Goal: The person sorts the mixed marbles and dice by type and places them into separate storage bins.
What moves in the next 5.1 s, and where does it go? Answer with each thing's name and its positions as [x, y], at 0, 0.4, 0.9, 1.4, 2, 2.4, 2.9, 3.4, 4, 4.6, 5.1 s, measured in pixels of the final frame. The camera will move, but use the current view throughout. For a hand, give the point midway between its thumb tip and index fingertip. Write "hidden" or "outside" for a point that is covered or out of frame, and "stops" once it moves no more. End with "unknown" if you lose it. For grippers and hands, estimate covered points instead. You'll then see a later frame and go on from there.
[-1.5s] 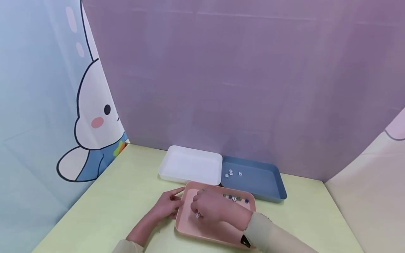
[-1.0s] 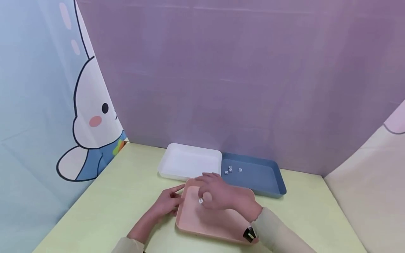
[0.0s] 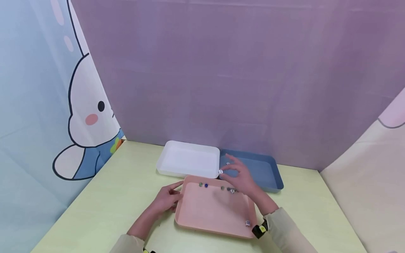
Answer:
white die: [220, 171] [233, 164] [248, 157] [251, 158] [253, 158] [250, 158] [250, 171] stops
right hand: [219, 174] [232, 167] [245, 159] [250, 159] [251, 160] [249, 159] [250, 158] [246, 164] [230, 181] [230, 186] [233, 190]

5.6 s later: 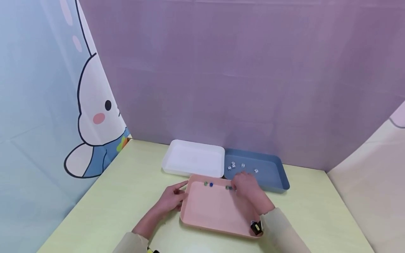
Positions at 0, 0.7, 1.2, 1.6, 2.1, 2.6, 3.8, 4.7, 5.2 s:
white die: hidden [233, 186] [232, 178] [234, 172] [242, 166] [252, 164] [253, 172] stops
right hand: [236, 191] [232, 187] [230, 181] [233, 175] [240, 167] [250, 164] [252, 163] [245, 166] [241, 182]

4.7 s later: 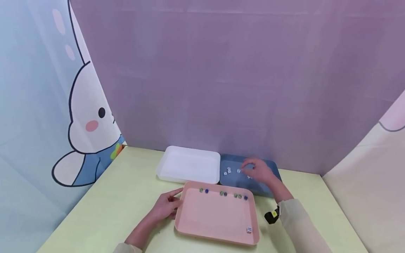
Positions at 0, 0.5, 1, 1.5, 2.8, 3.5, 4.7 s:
white die: [249, 230] [249, 230] [249, 230] [249, 230] hidden [237, 211] [236, 184]
right hand: [240, 170] [237, 186] [243, 212] [247, 223] [245, 228] [237, 214] [234, 187]

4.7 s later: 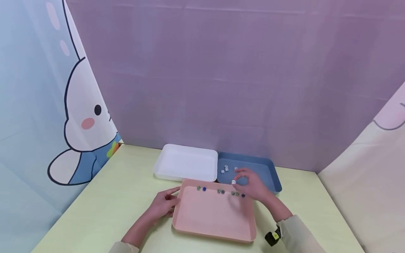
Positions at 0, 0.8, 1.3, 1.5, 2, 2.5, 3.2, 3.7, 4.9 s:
white die: [234, 182] [235, 165] [236, 165] [236, 167] [233, 172] stops
right hand: [231, 185] [234, 167] [235, 167] [235, 169] [239, 169] [247, 171] [248, 197] [248, 207] [250, 207]

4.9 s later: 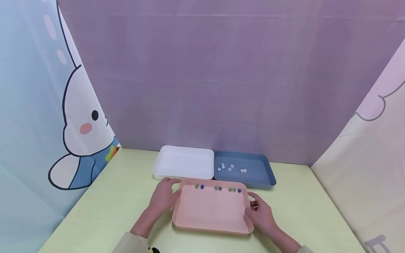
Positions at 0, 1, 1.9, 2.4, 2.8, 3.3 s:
blue marble: [239, 190] [239, 190] [239, 193] [239, 188] [239, 185] [220, 169]
left hand: [179, 185] [235, 184] [238, 194] [242, 198] [238, 187] [218, 170]

